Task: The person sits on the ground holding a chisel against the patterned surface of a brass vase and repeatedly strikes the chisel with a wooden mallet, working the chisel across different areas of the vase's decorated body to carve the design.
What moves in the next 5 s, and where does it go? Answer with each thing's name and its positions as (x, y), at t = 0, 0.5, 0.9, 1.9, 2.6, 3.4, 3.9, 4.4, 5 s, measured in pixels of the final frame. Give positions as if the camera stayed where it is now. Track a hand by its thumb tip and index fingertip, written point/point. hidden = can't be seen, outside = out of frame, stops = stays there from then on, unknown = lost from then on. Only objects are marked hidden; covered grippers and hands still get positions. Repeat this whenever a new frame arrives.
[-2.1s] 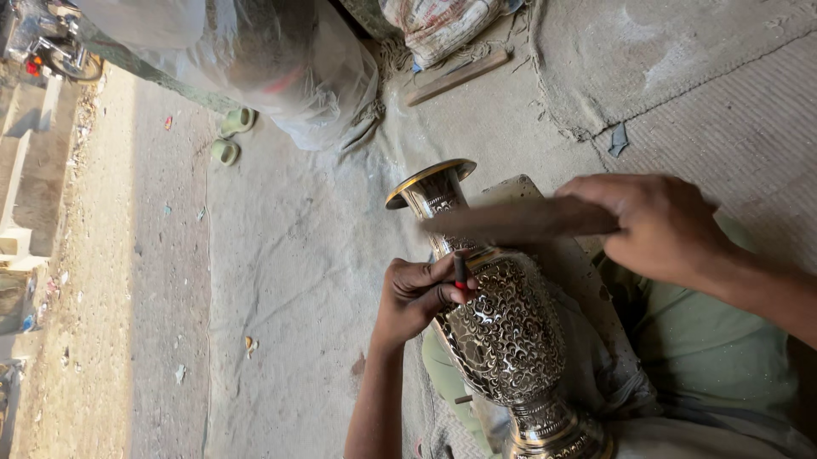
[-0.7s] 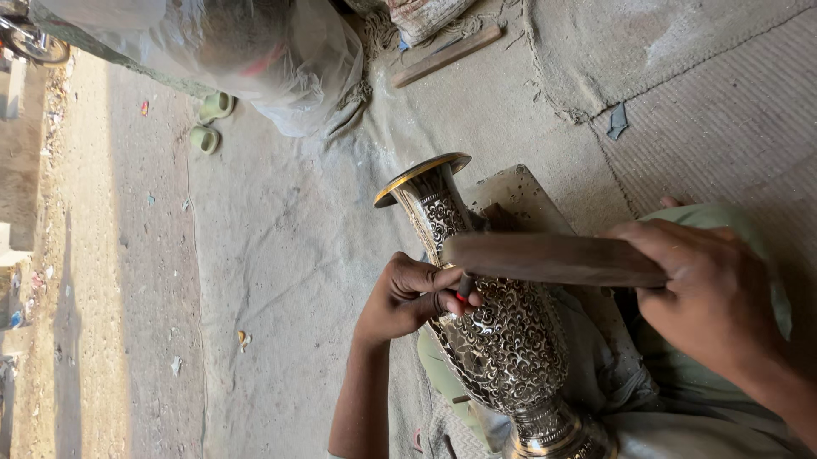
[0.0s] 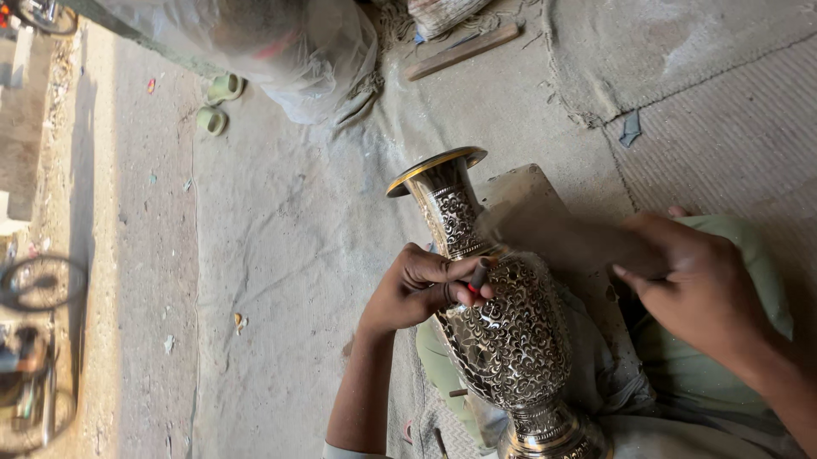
small chisel with red band: (474, 287) (481, 276) (478, 267) (480, 279) (483, 282) (486, 281) (486, 274) (481, 267) (479, 274)
wooden mallet stick: (606, 245) (655, 144) (595, 241) (593, 225) (650, 182) (661, 193) (666, 147) (659, 137) (621, 169)
left hand: (466, 291)/(477, 258) (481, 290)/(486, 252) (476, 279)/(483, 238) (476, 288)/(484, 254) (474, 287)/(488, 261) (476, 288)/(493, 258) (481, 286)/(492, 247) (480, 280)/(490, 242) (475, 285)/(487, 249)
right hand: (617, 265)/(615, 241) (603, 239)/(586, 213) (626, 249)/(598, 225) (604, 247)/(599, 234) (620, 263)/(612, 247) (624, 259)/(617, 240) (614, 246)/(609, 228) (613, 241)/(595, 216) (602, 246)/(596, 228)

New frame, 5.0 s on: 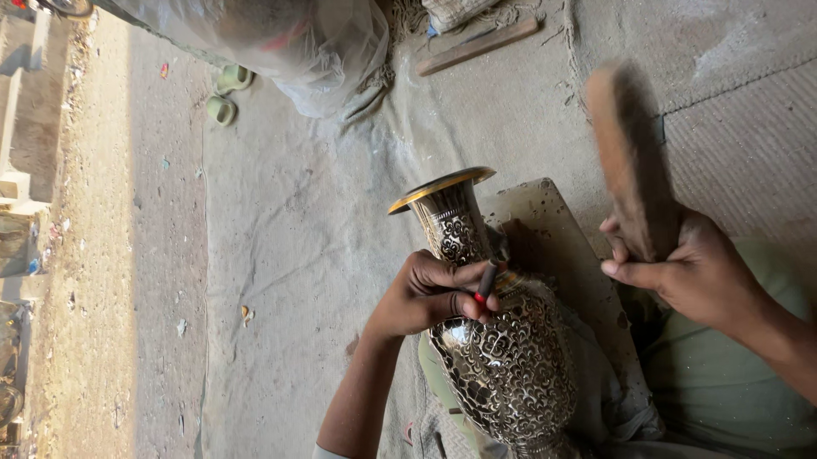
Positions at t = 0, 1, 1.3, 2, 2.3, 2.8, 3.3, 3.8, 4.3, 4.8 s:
small chisel with red band: (480, 295) (472, 300) (473, 301) (476, 293) (478, 292) (397, 271) (471, 325) (478, 336) (473, 323) (465, 320)
wooden mallet stick: (641, 185) (612, 234) (587, 265) (593, 240) (591, 243) (797, 275) (631, 315) (578, 294) (588, 236) (519, 189)
left hand: (474, 306)/(489, 268) (463, 311)/(481, 278) (462, 311)/(480, 276) (468, 305)/(485, 267) (472, 305)/(490, 264) (409, 285)/(394, 249) (478, 333)/(462, 291) (486, 337)/(479, 302) (486, 330)/(464, 291) (475, 329)/(458, 297)
right hand: (615, 267)/(608, 247) (608, 287)/(605, 255) (608, 277)/(611, 255) (630, 261)/(611, 235) (612, 257)/(603, 240) (648, 320)/(664, 284) (652, 361)/(667, 320) (615, 310)/(601, 270) (632, 267)/(592, 245) (587, 263)/(550, 232)

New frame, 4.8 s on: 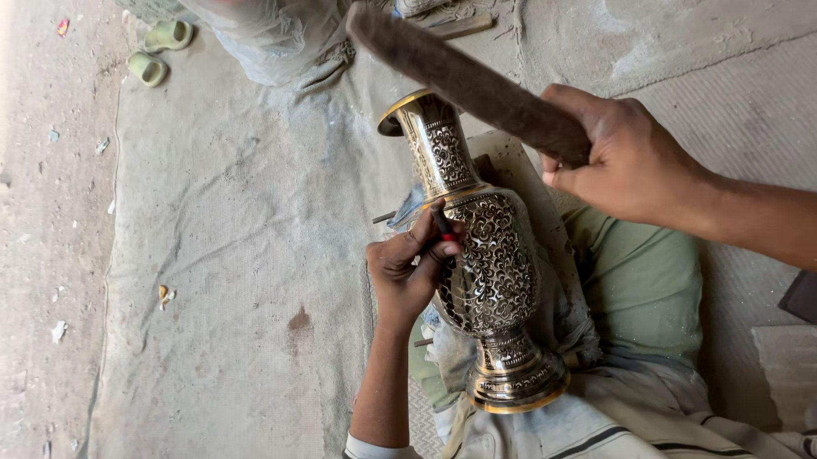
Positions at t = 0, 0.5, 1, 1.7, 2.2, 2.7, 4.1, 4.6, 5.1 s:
small chisel with red band: (447, 233) (440, 238) (437, 241) (435, 237) (391, 198) (369, 207) (465, 265) (460, 269) (460, 271)
wooden mallet stick: (504, 105) (520, 171) (479, 132) (503, 125) (524, 194) (571, 190) (548, 198) (502, 179) (534, 207)
left hand: (455, 243)/(442, 210) (449, 245)/(441, 226) (444, 249)/(432, 212) (444, 245)/(438, 222) (379, 196)/(373, 178) (373, 207)/(350, 184) (454, 280)/(452, 246) stops
right hand: (558, 171)/(529, 144) (556, 176)/(517, 153) (550, 173)/(511, 147) (537, 164)/(516, 138) (519, 278)/(520, 226) (545, 249)/(550, 214) (578, 197)/(545, 175) (582, 202)/(542, 182) (568, 202)/(536, 177)

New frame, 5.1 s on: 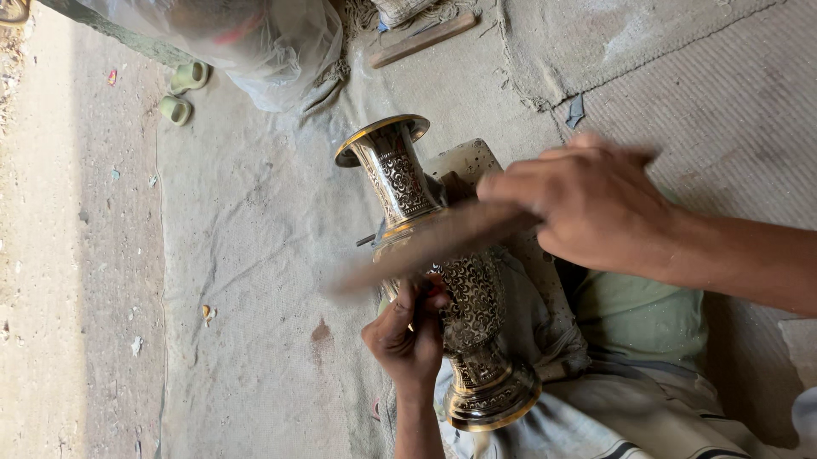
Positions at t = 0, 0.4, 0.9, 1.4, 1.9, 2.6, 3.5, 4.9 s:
small chisel with red band: (429, 286) (430, 287) (431, 285) (429, 284) (432, 279) (433, 260) (429, 258) (425, 261)
wooden mallet stick: (492, 219) (460, 205) (496, 224) (489, 223) (484, 187) (509, 167) (489, 184) (457, 186)
left hand: (430, 296)/(411, 266) (431, 298)/(414, 266) (429, 295)/(415, 263) (430, 295)/(416, 265) (427, 294)/(419, 256) (429, 285)/(424, 240) (427, 275)/(413, 244) (432, 275)/(407, 244)
right hand: (525, 211)/(489, 190) (522, 214)/(490, 194) (528, 216)/(486, 198) (535, 218)/(500, 194) (524, 207)/(496, 190) (530, 198)/(494, 164) (522, 180)/(480, 173) (492, 185)/(459, 162)

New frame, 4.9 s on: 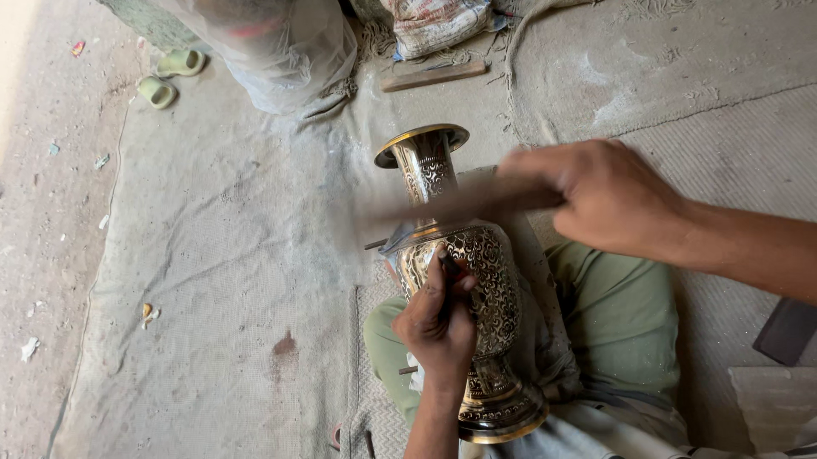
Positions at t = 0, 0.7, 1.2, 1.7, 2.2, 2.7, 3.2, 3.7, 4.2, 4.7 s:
small chisel with red band: (453, 268) (460, 269) (455, 304) (457, 306) (457, 304) (457, 306) (460, 304) (458, 304) (457, 308) (447, 300)
wooden mallet stick: (498, 199) (508, 213) (559, 222) (530, 228) (533, 210) (475, 213) (540, 219) (507, 233) (471, 239) (532, 209)
left hand: (454, 284)/(441, 248) (458, 282)/(443, 244) (460, 310)/(418, 276) (459, 318)/(438, 288) (456, 314)/(433, 289) (460, 313)/(432, 291) (458, 315)/(435, 282) (459, 314)/(434, 282) (456, 322)/(435, 288) (456, 308)/(416, 281)
right hand: (531, 202)/(505, 176) (543, 206)/(499, 194) (575, 240)/(563, 206) (576, 223)/(523, 207) (563, 210)/(513, 199) (560, 212)/(514, 205) (559, 218)/(506, 198) (551, 218)/(502, 208) (556, 233)/(523, 225) (601, 221)/(555, 196)

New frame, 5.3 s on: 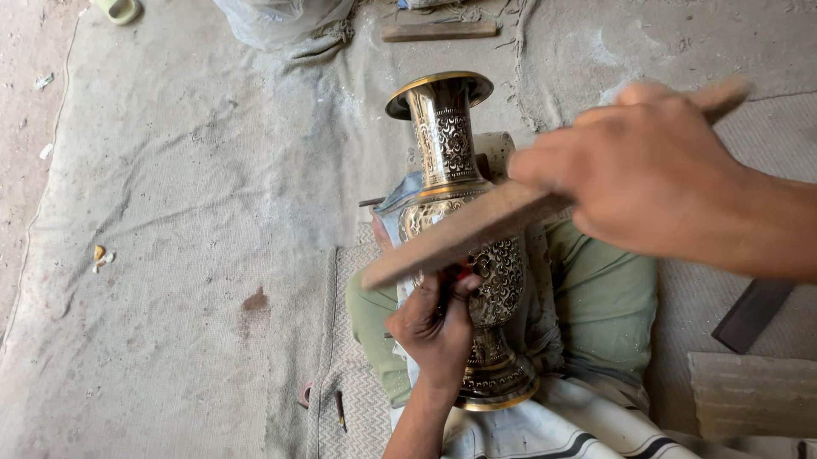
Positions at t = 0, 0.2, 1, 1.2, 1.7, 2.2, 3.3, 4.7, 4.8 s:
small chisel with red band: (460, 269) (462, 271) (464, 264) (463, 263) (468, 262) (468, 263) (451, 256) (433, 261) (429, 262)
wooden mallet stick: (543, 191) (557, 190) (502, 165) (508, 173) (561, 147) (558, 186) (558, 196) (485, 166) (490, 182)
left hand: (460, 276)/(437, 243) (462, 278)/(438, 244) (458, 271)/(443, 235) (461, 271)/(445, 235) (460, 275)/(449, 235) (460, 275)/(451, 236) (452, 266)/(434, 227) (434, 269)/(426, 235) (432, 269)/(421, 234)
right hand: (572, 187)/(515, 162) (602, 196)/(553, 177) (573, 186)/(521, 154) (580, 182)/(534, 159) (567, 187)/(539, 156) (602, 183)/(552, 162) (593, 202)/(564, 175) (539, 175)/(510, 164) (532, 179)/(509, 153)

